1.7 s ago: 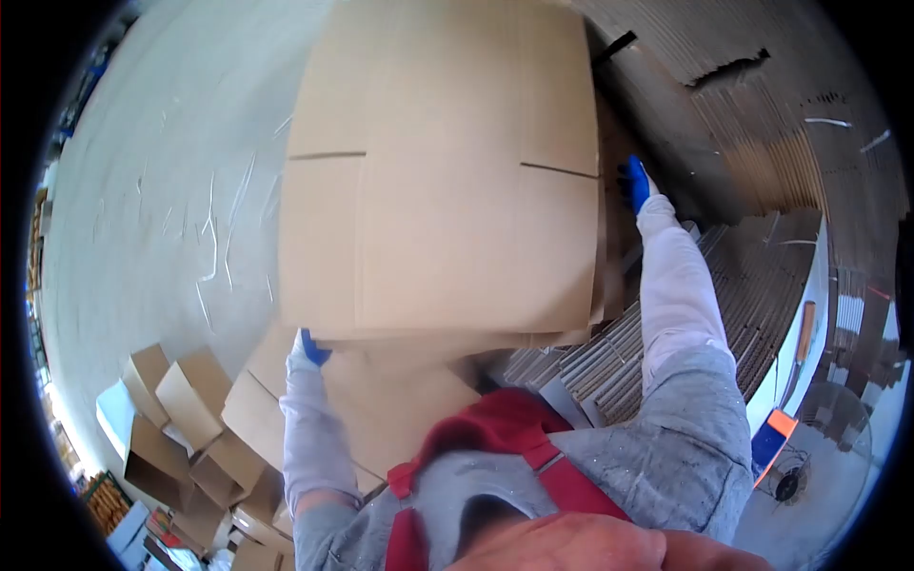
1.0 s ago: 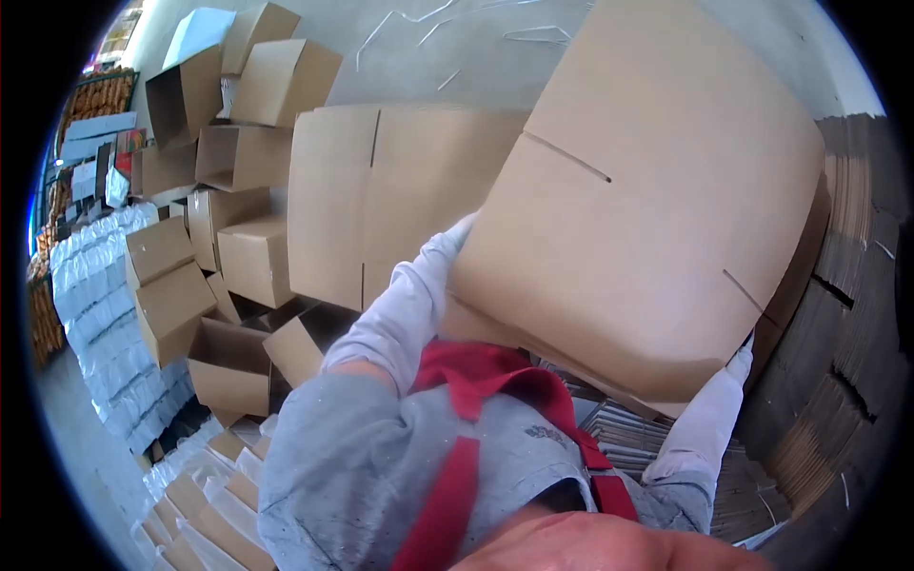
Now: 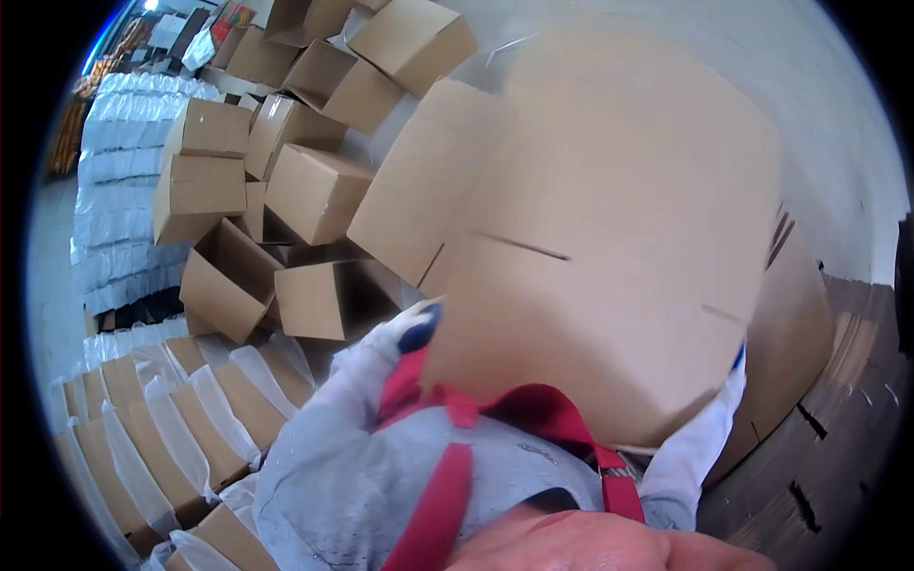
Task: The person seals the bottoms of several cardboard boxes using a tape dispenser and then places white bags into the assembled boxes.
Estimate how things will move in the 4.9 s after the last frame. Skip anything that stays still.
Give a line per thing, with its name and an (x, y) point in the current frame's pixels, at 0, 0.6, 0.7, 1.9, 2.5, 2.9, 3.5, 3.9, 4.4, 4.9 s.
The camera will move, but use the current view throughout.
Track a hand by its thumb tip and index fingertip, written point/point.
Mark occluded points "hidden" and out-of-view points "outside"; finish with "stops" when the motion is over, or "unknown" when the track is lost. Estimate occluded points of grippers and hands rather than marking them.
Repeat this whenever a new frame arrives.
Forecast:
stack of flattened brown cardboard boxes: (614, 243) (489, 234) (491, 236) (505, 237) (545, 236) stops
left hand: (430, 317)/(454, 302) (453, 367)/(465, 346) (423, 344)/(437, 320) (373, 183)/(376, 184) (488, 278)/(517, 245) (493, 283)/(510, 258) (355, 272)/(362, 253) (330, 301)/(334, 296) (306, 217)/(311, 218) (290, 191)/(297, 187)
right hand: (727, 334)/(722, 330) (601, 127)/(615, 133) (601, 129)/(615, 136) (567, 170)/(582, 149) (599, 568)/outside outside (687, 454)/(730, 429) (493, 229)/(509, 204) (435, 252)/(459, 236) (423, 190)/(453, 179)

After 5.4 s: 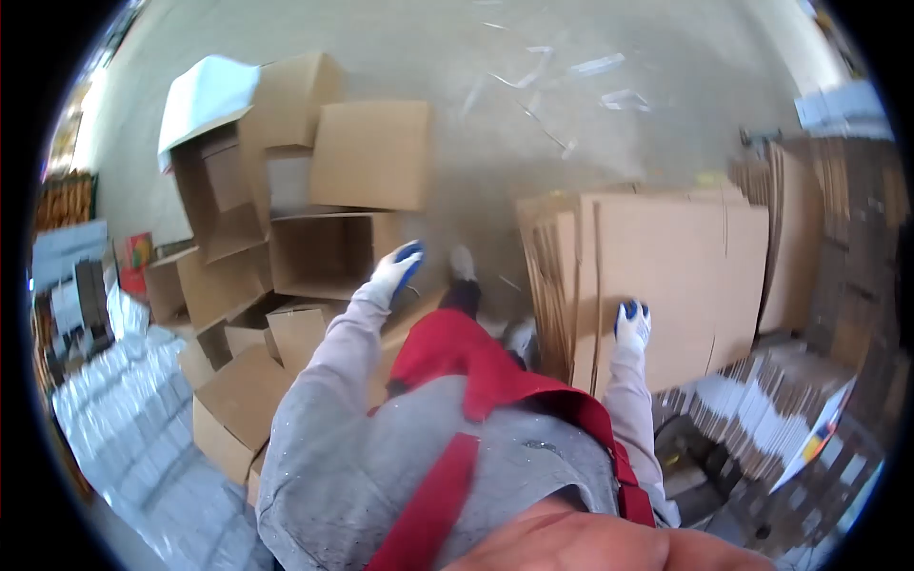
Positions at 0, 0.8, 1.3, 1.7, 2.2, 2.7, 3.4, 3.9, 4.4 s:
open brown cardboard box: (221, 186) (221, 186) (221, 186) (229, 168) (222, 132) (242, 89) (172, 225) (192, 164) (192, 164)
stack of white bags with pink edges: (207, 97) (207, 97) (207, 97) (207, 97) (207, 97) (207, 97) (201, 111) (211, 105) (253, 78)
left hand: (417, 254)/(418, 242) (358, 220)/(362, 224) (243, 130)/(237, 157) (210, 129)/(209, 164) (213, 99)/(211, 115) (244, 43)/(240, 62) (193, 161)/(176, 181) (220, 85)/(243, 95) (267, 50)/(276, 55)
right hand: (619, 306)/(632, 300) (681, 128)/(683, 141) outside outside (197, 32)/(204, 35) (228, 27)/(236, 27) (171, 97)/(174, 99) (173, 116)/(180, 115) (211, 85)/(216, 88)

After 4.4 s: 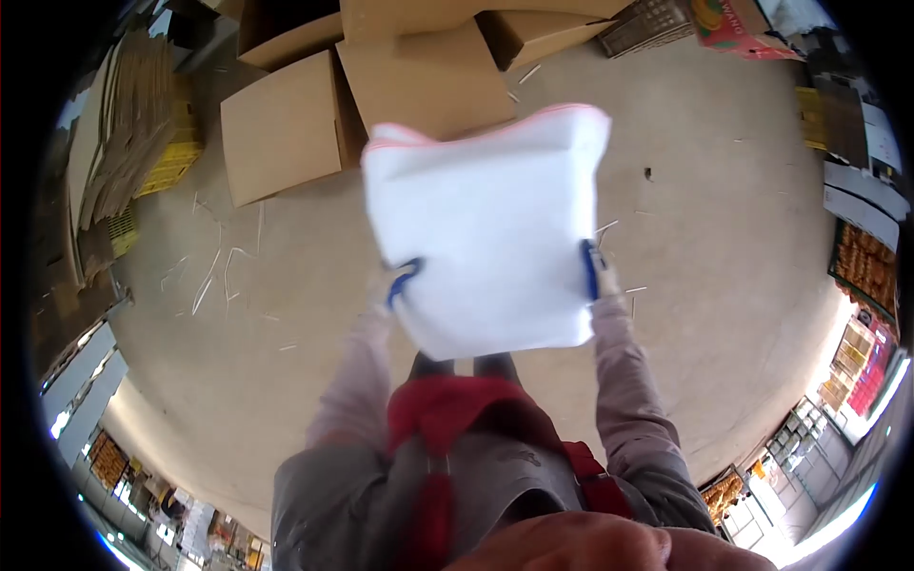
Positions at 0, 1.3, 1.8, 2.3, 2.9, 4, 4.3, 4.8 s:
open brown cardboard box: (414, 14) outside (454, 48) (454, 48) (454, 48) (434, 34) (428, 33) (457, 22)
stack of white bags with pink edges: (488, 236) (341, 256) stops
thin white bag: hidden hidden hidden (287, 254) (330, 242) (487, 75) (427, 17) outside
left hand: (415, 264)/(410, 255) (389, 140)/(374, 139) (375, 271)/(344, 271) (346, 233)/(310, 259) (340, 272)/(335, 269) (464, 78)/(464, 72) (401, 44)/(400, 44) (476, 22)/(470, 16)
right hand: (586, 250)/(583, 245) (577, 10)/outside (450, 7)/outside (396, 270)/(392, 266) (474, 201)/(441, 195) (455, 79)/(451, 81) (478, 53)/(471, 49) (562, 20)/(546, 14)

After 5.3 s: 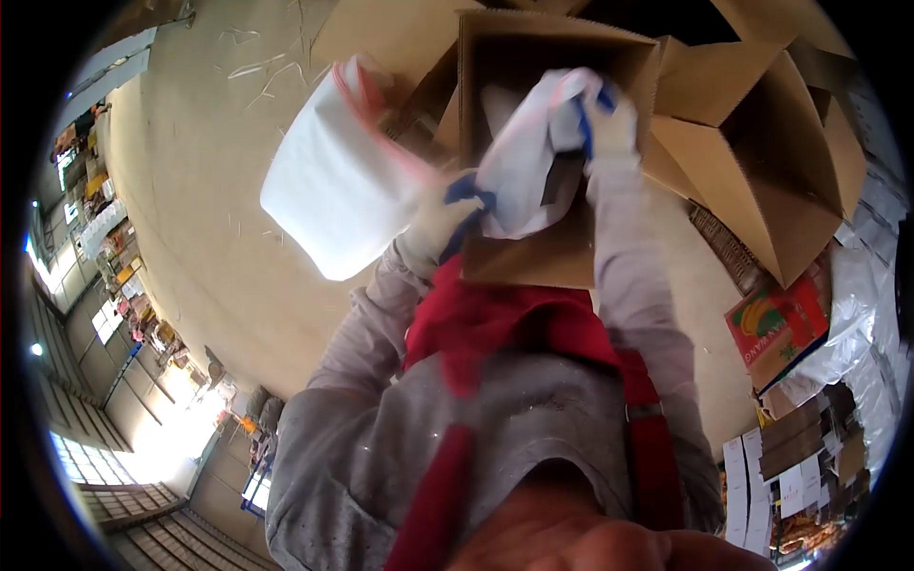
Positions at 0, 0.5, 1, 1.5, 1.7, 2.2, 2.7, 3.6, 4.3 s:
open brown cardboard box: (757, 154) (757, 154) (757, 154) (757, 154) (757, 154) (757, 154) (757, 154) (765, 156) (713, 331)
thin white bag: (536, 154) (500, 143) (523, 144) (541, 208) (554, 91) (534, 100) (529, 88) (512, 105) (512, 105)
left hand: (478, 203)/(489, 176) (488, 183)/(492, 167) (532, 204)/(523, 175) (368, 191)/(372, 184) (357, 26)/(367, 33) (382, 140)/(396, 147) (463, 144)/(483, 155) (366, 107)/(395, 72) (428, 158)/(437, 154)
right hand: (579, 81)/(584, 78) (531, 231)/(537, 205) (536, 194)/(533, 172) (728, 249)/(726, 237) (784, 85)/(780, 78) (650, 180)/(645, 174) (627, 173)/(611, 150) (740, 252)/(787, 249) (617, 410)/(628, 405)

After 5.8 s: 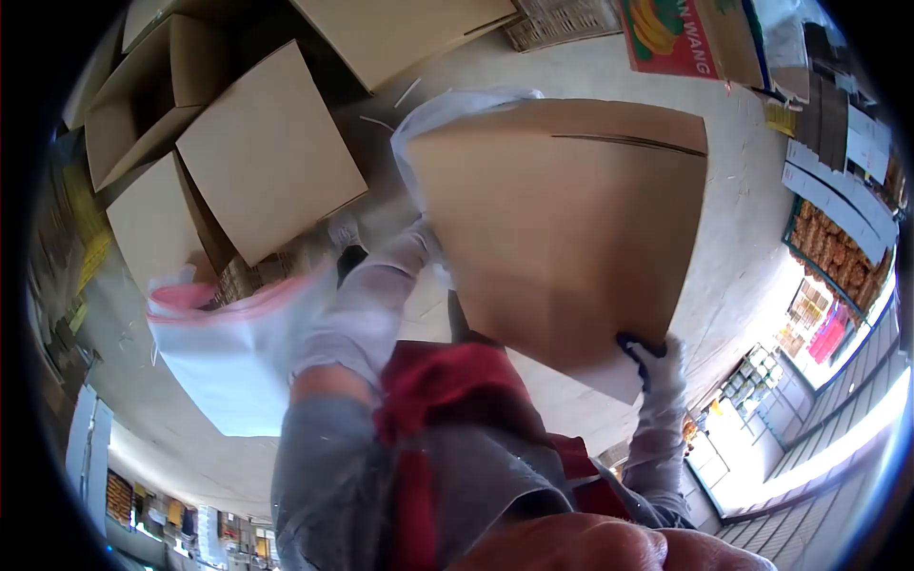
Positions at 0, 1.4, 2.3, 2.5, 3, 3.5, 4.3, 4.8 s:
open brown cardboard box: (560, 236) (544, 234) (516, 219) stops
thin white bag: hidden hidden hidden hidden (237, 380) (229, 385) (631, 208) (525, 251)
left hand: (456, 239)/(463, 224) (398, 181)/(384, 144) (345, 211)/(305, 177) (226, 341)/(199, 353) (266, 401)/(243, 396) (239, 399)/(237, 390) (531, 356)/(549, 314) (532, 271)/(523, 251)
right hand: (629, 344)/(638, 334) (538, 335)/(570, 282) (625, 266)/(633, 249) (596, 283)/(609, 248) (288, 356)/(270, 329) (294, 431)/(261, 424) (602, 254)/(615, 225) (555, 312)/(546, 295)

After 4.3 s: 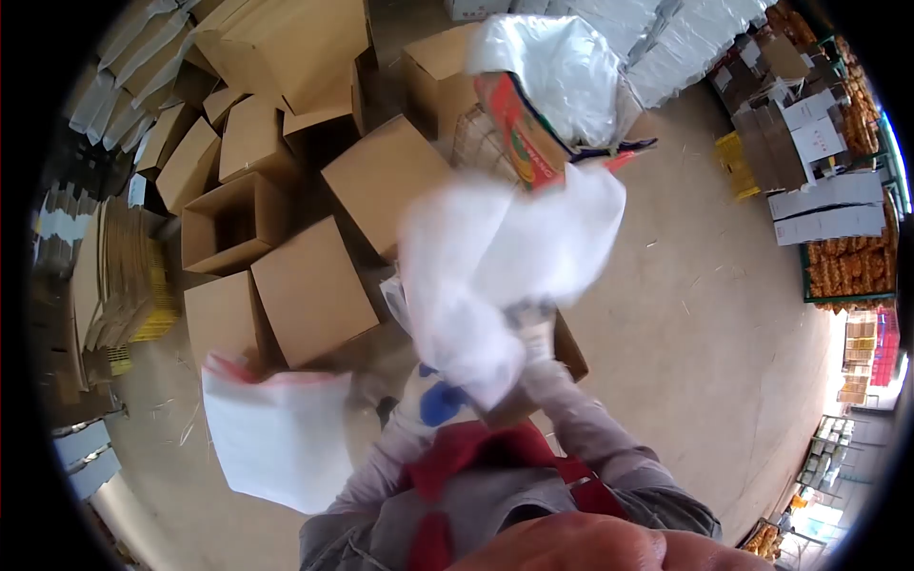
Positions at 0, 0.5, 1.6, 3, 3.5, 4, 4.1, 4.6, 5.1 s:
thin white bag: (500, 271) (471, 341) (447, 290) (497, 345) (489, 334) (507, 346) (503, 336) (468, 297) (468, 297)
left hand: (438, 367)/(456, 348) (466, 344)/(461, 334) (334, 242)/(335, 257) (462, 471)/(466, 458) (461, 433)/(456, 423) (476, 442)/(473, 427) (472, 457)/(476, 439) (407, 389)/(399, 377) (343, 403)/(355, 395)
right hand: (505, 317)/(509, 294) (512, 396)/(507, 387) (529, 208)/(524, 207) (601, 369)/(584, 366) (600, 386)/(595, 389) (600, 372)/(585, 367) (589, 378)/(578, 372) (623, 305)/(626, 295) (361, 283)/(357, 291)

